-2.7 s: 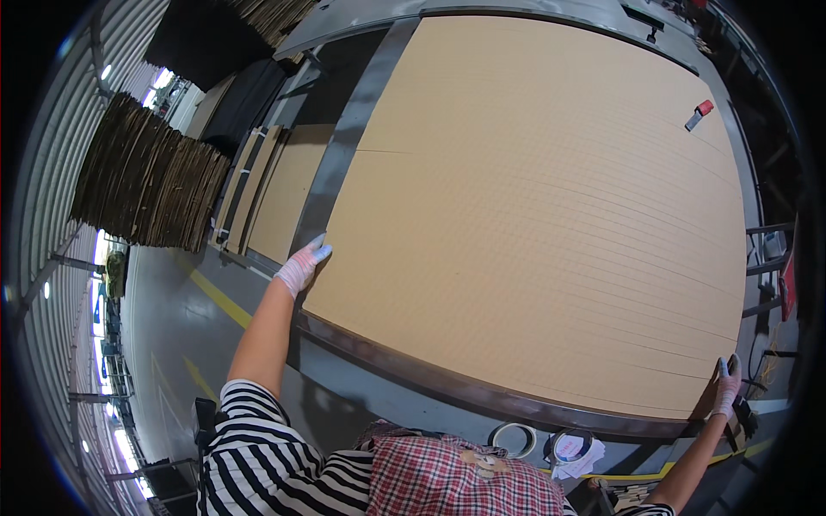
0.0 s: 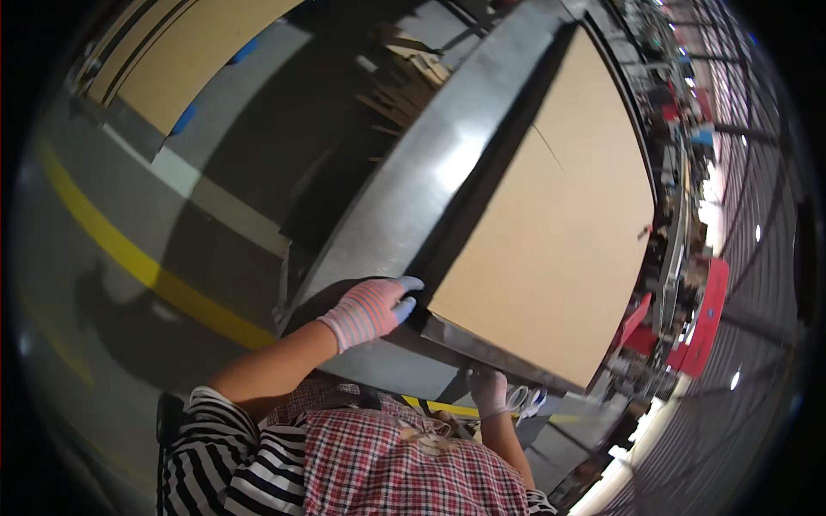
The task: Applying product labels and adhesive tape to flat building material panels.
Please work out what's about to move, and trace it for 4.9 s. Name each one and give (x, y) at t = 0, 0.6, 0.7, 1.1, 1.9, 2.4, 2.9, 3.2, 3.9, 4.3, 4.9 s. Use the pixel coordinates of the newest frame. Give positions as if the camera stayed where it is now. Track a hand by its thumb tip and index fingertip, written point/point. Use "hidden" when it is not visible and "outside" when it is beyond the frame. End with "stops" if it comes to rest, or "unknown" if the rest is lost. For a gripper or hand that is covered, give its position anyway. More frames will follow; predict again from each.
blue-cored tape roll with loose tail: (533, 402) (533, 402) (533, 402) (543, 391) (554, 398) (543, 395) (537, 397) (531, 400) (547, 401) stops
stack of white printed labels: (533, 401) (533, 401) (533, 401) (533, 401) (533, 401) (533, 401) (533, 401) (533, 401) (527, 395) (522, 389) (611, 386)
white label with red print: hidden hidden hidden hidden (553, 406) (548, 401) (542, 397) (562, 411) (581, 374) stops
left hand: (412, 303)/(417, 284) (486, 451)/(488, 443) (510, 439)/(511, 433) (530, 396)/(532, 390) (549, 400)/(550, 388) (539, 406)/(539, 398) (537, 405)/(532, 402) (530, 408)/(530, 402) (521, 392)/(508, 404) (518, 386)/(505, 392) (607, 388)/(600, 379)
right hand: (467, 367)/(472, 354) (459, 454)/(461, 444) (465, 466)/(468, 459) (477, 472)/(476, 467) (535, 417)/(534, 414) (552, 408)/(551, 405) (550, 403)/(545, 401) (571, 406)/(568, 409) (591, 379)/(588, 382) (608, 379)/(610, 377) (614, 377)/(615, 368)

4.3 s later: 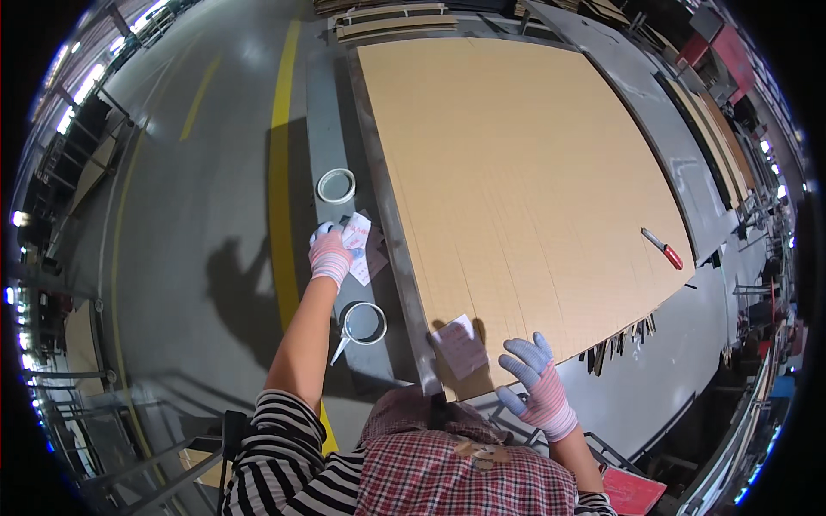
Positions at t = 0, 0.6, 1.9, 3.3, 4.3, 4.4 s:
stack of white printed labels: (356, 245) (483, 331) (551, 358) (518, 350) (611, 327) (606, 325)
white label with red print: hidden hidden hidden (530, 342) (488, 330) (488, 330)
left hand: (359, 252)/(341, 230) (470, 340)/(468, 312) (541, 359)/(537, 337) (512, 354)/(509, 341) (591, 331)/(585, 318) (585, 334)/(578, 319)
right hand: (499, 392)/(502, 360) (506, 347)/(513, 298) (547, 366)/(550, 335) (562, 332)/(561, 337) (626, 295)/(621, 297) (626, 285)/(621, 288)

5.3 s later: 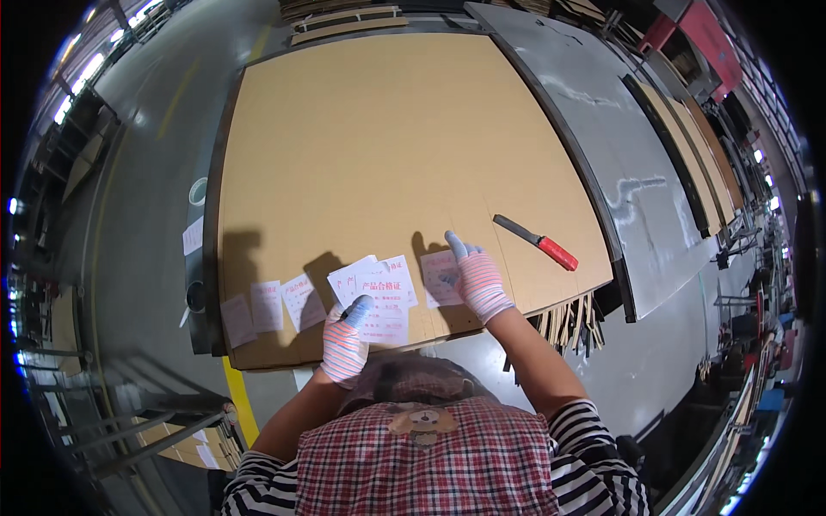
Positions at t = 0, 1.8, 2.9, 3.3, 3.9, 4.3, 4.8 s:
red-handled knife: (537, 241) (597, 243) hidden hidden hidden hidden hidden
stack of white printed labels: (374, 301) (525, 282) outside outside outside (585, 482) outside
white label with red print: (441, 277) (562, 468) stops
white label with red print: hidden hidden outside (582, 515) (605, 468) (618, 429) (618, 429)
white label with red print: hidden hidden hidden hidden outside (630, 431) (630, 431)
left hand: (363, 302)/(368, 290) (526, 285)/(527, 276) outside outside outside/(583, 514) (586, 488)/(587, 477) outside
right hand: (443, 274)/(450, 242) (603, 253)/(602, 247) outside (588, 513)/(594, 508) (602, 511)/(599, 506) (633, 424)/(642, 414) (607, 471)/(618, 459)

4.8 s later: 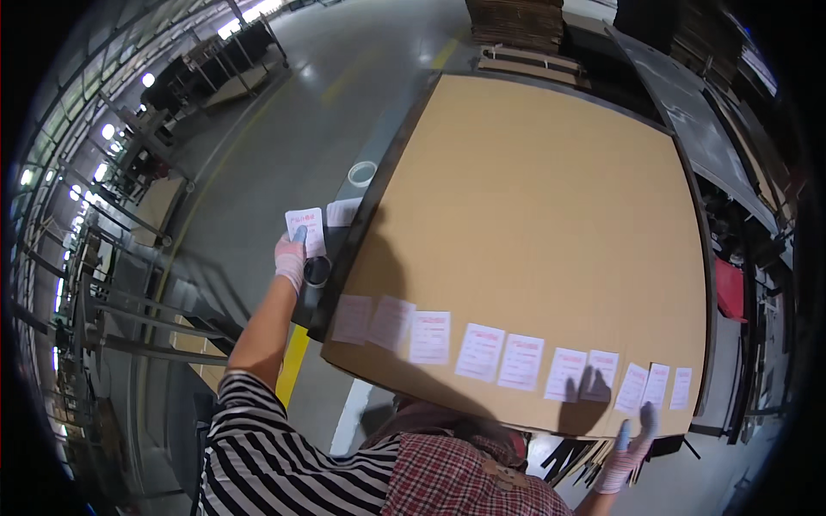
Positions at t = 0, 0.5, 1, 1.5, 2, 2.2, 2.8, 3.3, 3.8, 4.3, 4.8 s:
cream tape roll: (363, 173) (363, 173) (363, 173) (363, 173) (363, 173) (363, 173) (363, 173) (363, 173) (363, 173) (291, 209) (315, 445)
red-topped metal stool: hidden outside outside outside (301, 485) (305, 480) (316, 490) (275, 416) stops
stack of white printed labels: (306, 231) (341, 224) stops
left hand: (305, 225)/(306, 228) (253, 226)/(249, 207) (303, 362)/(305, 356) (272, 386)/(278, 380) (299, 411)/(309, 413) (299, 413)/(314, 424) (330, 389)/(334, 397) (300, 362)/(309, 357) (362, 185)/(368, 178) (315, 216)/(329, 220) (305, 358)/(334, 350)
right hand: (628, 424)/(651, 407) (397, 513)/(405, 509) outside outside (298, 411)/(313, 405) (398, 473)/(420, 471) outside (343, 503)/(356, 507) (135, 246)/(137, 218) (274, 347)/(288, 338) (304, 441)/(311, 445)

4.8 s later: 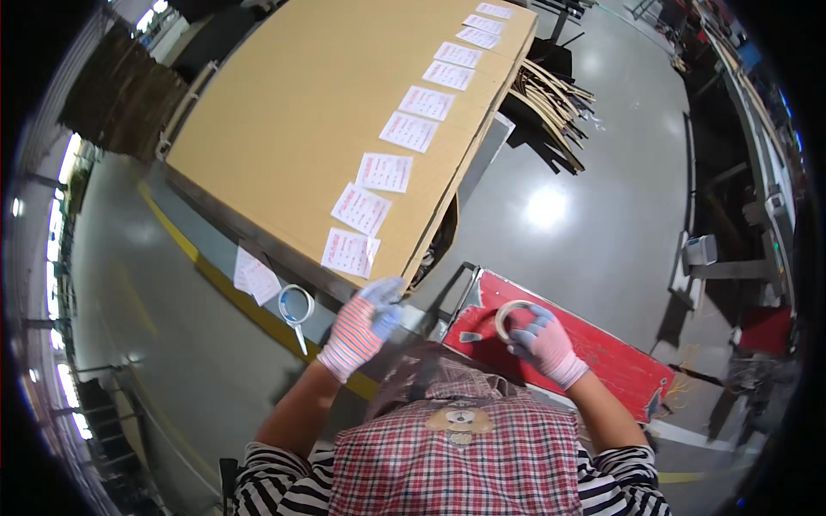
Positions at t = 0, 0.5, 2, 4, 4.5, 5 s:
cream tape roll: (518, 322) (539, 333) (538, 335) (432, 308) (448, 266) (454, 244)
bundle of long tan panel strips: (271, 222) (271, 222) (330, 244) (336, 252) (336, 252) (336, 260)
white label with red print: (350, 253) (345, 258) (433, 302) (408, 283) (408, 289) (410, 296)
left hand: (404, 314)/(397, 284) (345, 273)/(344, 247) (436, 326)/(437, 294) (438, 322)/(424, 308) (451, 305)/(425, 282) (406, 303)/(405, 300)
right hand: (512, 349)/(517, 340) (430, 309)/(437, 283) (535, 369)/(537, 346) (443, 324)/(438, 284) (452, 277)/(448, 271) (450, 241)/(447, 237)

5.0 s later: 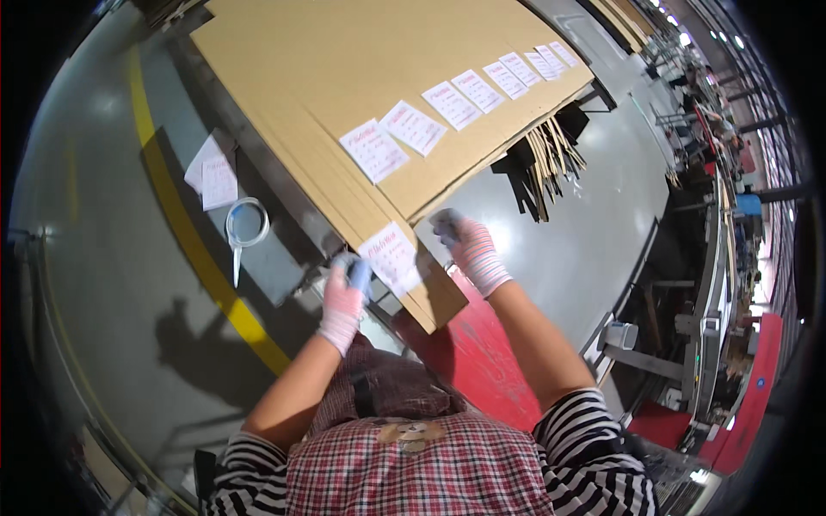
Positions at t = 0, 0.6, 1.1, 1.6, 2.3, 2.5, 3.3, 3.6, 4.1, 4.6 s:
cream tape roll: (445, 227) (526, 312) (457, 222) (436, 241) (402, 255) (421, 261) (417, 219) (431, 221) (475, 224) (498, 309)
bundle of long tan panel strips: (329, 183) (425, 289) (398, 254) (398, 254) (398, 254) (398, 254) (404, 254) (409, 260) (400, 261) (466, 341)
white label with red print: (391, 258) (520, 409) (526, 411) (526, 411) (526, 411) (526, 411) (519, 406) (527, 416) (520, 406) hidden
left hand: (379, 264)/(376, 261) (475, 366)/(460, 363) (396, 307)/(394, 311) (386, 282)/(387, 270) (403, 278)/(388, 261) (421, 272)/(402, 251) (422, 273)/(403, 243) (425, 271)/(405, 245) (398, 278)/(392, 273) (453, 354)/(440, 356)
right hand: (444, 222)/(442, 217) (517, 313)/(513, 307) (454, 245)/(444, 233) (406, 317)/(416, 267) (422, 291)/(440, 246) (437, 268)/(438, 261) (431, 233)/(427, 227) (432, 232)/(430, 223) (462, 227)/(455, 222) (494, 310)/(493, 306)

